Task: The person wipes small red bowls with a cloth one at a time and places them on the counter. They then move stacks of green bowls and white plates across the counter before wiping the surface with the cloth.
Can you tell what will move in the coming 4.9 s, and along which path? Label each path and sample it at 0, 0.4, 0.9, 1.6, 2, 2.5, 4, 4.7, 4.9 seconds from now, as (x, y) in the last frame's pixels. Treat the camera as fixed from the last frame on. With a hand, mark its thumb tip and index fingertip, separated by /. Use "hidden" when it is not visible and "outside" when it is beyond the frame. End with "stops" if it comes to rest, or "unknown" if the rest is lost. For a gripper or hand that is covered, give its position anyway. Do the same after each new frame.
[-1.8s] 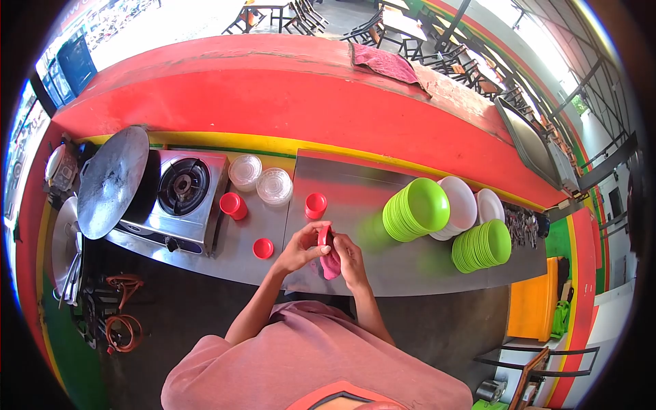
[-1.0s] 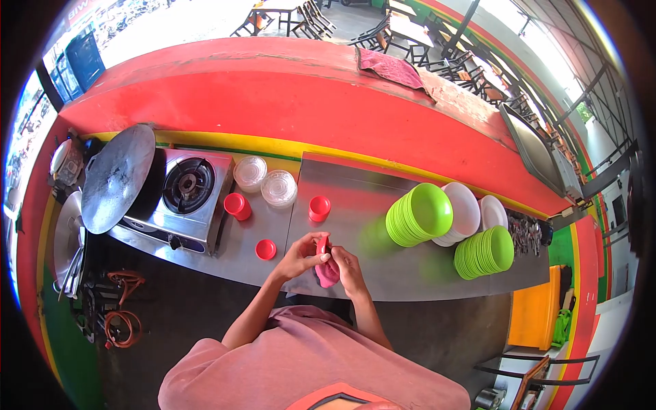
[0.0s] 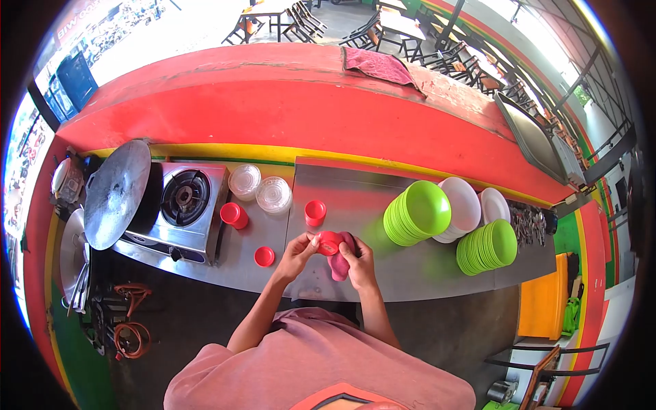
pink cloth: (340, 261) (327, 253) (321, 276) (331, 277) (330, 278) (349, 273) (394, 268) (379, 266) (375, 266)
small red bowl: (328, 243) (318, 245) (315, 261) (327, 256) (320, 260) (338, 260) (336, 220) (317, 206) (315, 208)
left hand: (317, 239)/(321, 244) (315, 242)/(319, 246) (315, 254)/(322, 256) (317, 253)/(326, 254) (313, 252)/(322, 252) (332, 251)/(339, 251) (340, 221)/(335, 219) (324, 219)/(324, 211) (311, 228)/(301, 212)
right hand: (343, 242)/(340, 236) (335, 250)/(334, 231) (326, 251)/(326, 245) (346, 247)/(336, 247) (336, 249)/(327, 248) (350, 244)/(340, 247) (390, 251)/(386, 252) (378, 251)/(374, 251) (376, 250)/(373, 251)

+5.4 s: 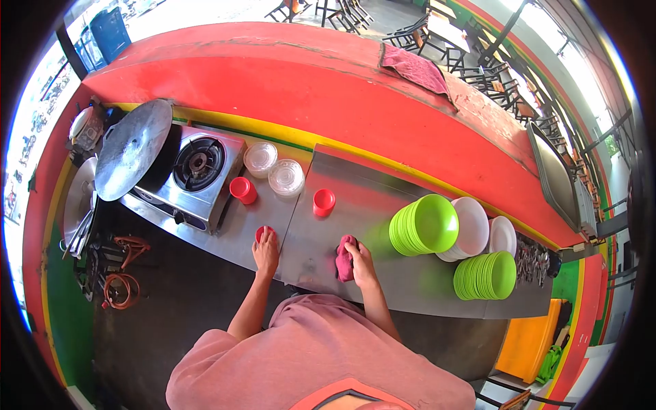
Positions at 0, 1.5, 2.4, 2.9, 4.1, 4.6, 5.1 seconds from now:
pink cloth: (344, 259) (340, 264) (330, 282) (330, 276) (326, 273) (310, 263) (318, 260)
small red bowl: (263, 234) (342, 250) (318, 263) (316, 264) (321, 259) (311, 245) (314, 239)
left hand: (277, 241)/(272, 232) (335, 244)/(338, 246) (316, 257)/(318, 258) (316, 257)/(315, 260) (315, 248)/(322, 250) (301, 233)/(309, 237) (304, 235)/(311, 233)
right hand: (348, 244)/(344, 242) (351, 254)/(347, 246) (325, 271)/(323, 257) (323, 277)/(323, 264) (325, 269)/(325, 254) (316, 252)/(318, 238) (323, 244)/(323, 237)

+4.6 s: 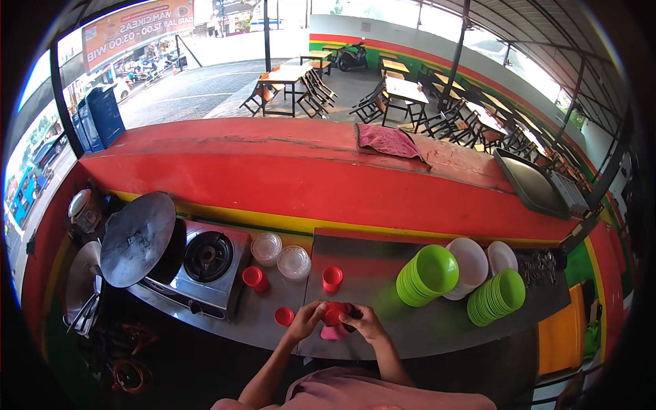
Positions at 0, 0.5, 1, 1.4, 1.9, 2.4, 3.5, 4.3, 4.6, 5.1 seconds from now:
pink cloth: (336, 329) (342, 325) (337, 329) (334, 334) (336, 335) (351, 327) (336, 324) (335, 319) (339, 321) (340, 317)
small red bowl: (333, 314) (335, 308) (336, 312) (332, 322) (336, 322) (343, 324) (332, 308) (325, 299) (319, 288) (324, 283)
left hand: (323, 305)/(329, 307) (326, 306)/(330, 304) (327, 308)/(332, 309) (329, 320)/(331, 319) (333, 322)/(333, 316) (340, 315)/(339, 324) (325, 306)/(331, 308) (319, 296)/(320, 300) (317, 287)/(319, 289) (325, 286)/(323, 284)
right hand: (340, 317)/(338, 307) (343, 311)/(342, 305) (344, 306)/(340, 306) (340, 310)/(334, 315) (346, 311)/(342, 317) (367, 310)/(355, 307) (338, 319)/(335, 309) (341, 298)/(342, 295) (342, 306)/(346, 295) (347, 316)/(349, 302)

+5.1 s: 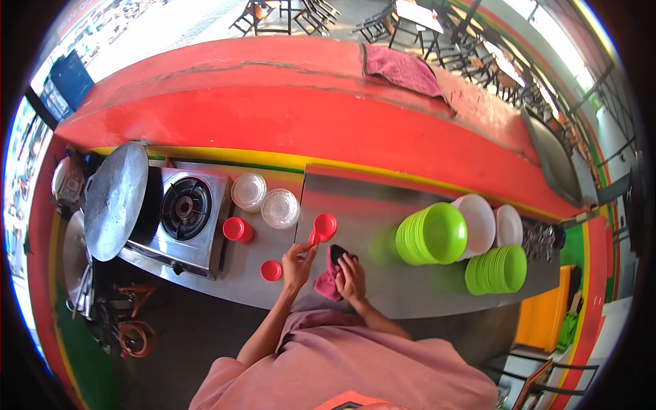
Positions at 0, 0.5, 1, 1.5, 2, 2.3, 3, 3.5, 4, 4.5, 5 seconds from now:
pink cloth: (331, 277) (333, 276) (332, 275) (330, 278) (328, 281) (329, 281) (319, 310) (337, 314) (366, 330) (401, 345) (415, 337)
small red bowl: (314, 239) (319, 229) (326, 223) stops
small red bowl: (271, 271) (271, 271) (271, 271) (271, 271) (266, 269) (282, 271) (308, 292) (322, 304) (352, 315) (386, 325) (405, 319)
left hand: (315, 248)/(312, 244) (324, 239)/(324, 233) (333, 235)/(333, 231) (297, 262)/(282, 248) (276, 273)/(268, 262) (281, 273)/(282, 274) (297, 284)/(305, 292) (315, 296)/(315, 302) (343, 308)/(346, 320) (378, 326)/(390, 326) (401, 321)/(405, 321)
right hand: (339, 275)/(342, 259) (341, 274)/(343, 258) (341, 274)/(343, 258) (340, 275)/(342, 259) (337, 276)/(338, 262) (339, 270)/(342, 261) (322, 299)/(319, 286) (339, 293)/(328, 290) (371, 303)/(356, 307) (405, 318)/(391, 321) (424, 309)/(411, 312)

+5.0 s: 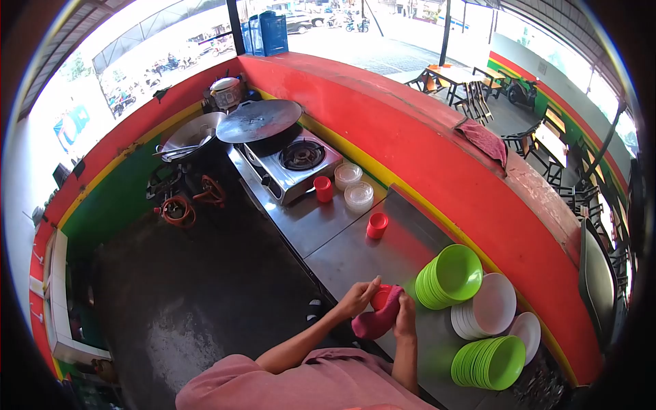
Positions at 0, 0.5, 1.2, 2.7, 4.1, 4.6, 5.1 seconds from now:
pink cloth: (376, 319) (385, 321) (380, 322) (387, 324) (407, 289) (381, 249) (346, 186)
small red bowl: (381, 297) (378, 299) (377, 292) (371, 290) (373, 279) (338, 248) (316, 207)
left hand: (377, 278)/(380, 297) (377, 283)/(377, 299) (373, 282)/(378, 287) (375, 289)/(381, 287) (363, 273)/(370, 277) (337, 248)/(337, 251) (318, 217)/(318, 215)
right hand: (402, 292)/(390, 289) (398, 291)/(385, 289) (381, 294)/(376, 289) (380, 311)/(379, 304) (403, 286)/(396, 286) (389, 267)/(390, 268) (385, 217)/(383, 225)

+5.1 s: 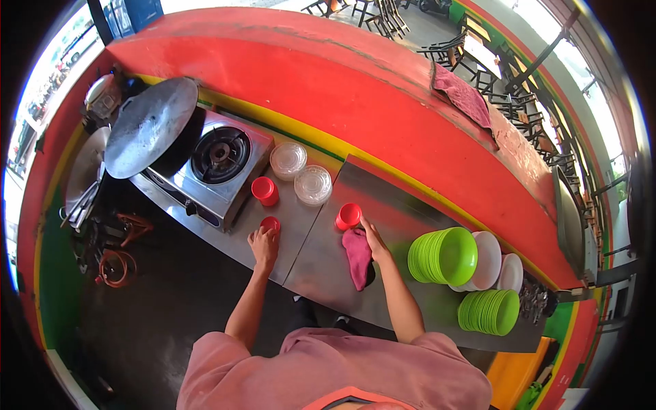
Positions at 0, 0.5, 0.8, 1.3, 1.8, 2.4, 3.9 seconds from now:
small red bowl: (351, 213) (335, 218) hidden hidden hidden hidden hidden
small red bowl: (271, 225) (310, 216) (324, 220) (324, 225) (314, 226) (283, 215) (285, 215)
stack of small red bowls: (347, 217) (333, 222) (325, 225) (323, 230) (313, 229) (282, 216) (285, 217)
left hand: (277, 234)/(275, 231) (314, 230)/(314, 226) (323, 234)/(323, 231) (328, 232)/(321, 212) (315, 226)/(311, 216) (284, 214)/(282, 210) (427, 227)/(427, 238)
right hand: (363, 216)/(357, 217) (333, 223)/(336, 222) (328, 230)/(324, 226) (338, 222)/(327, 227) (324, 225)/(320, 227) (301, 220)/(304, 220) (454, 266)/(446, 260)

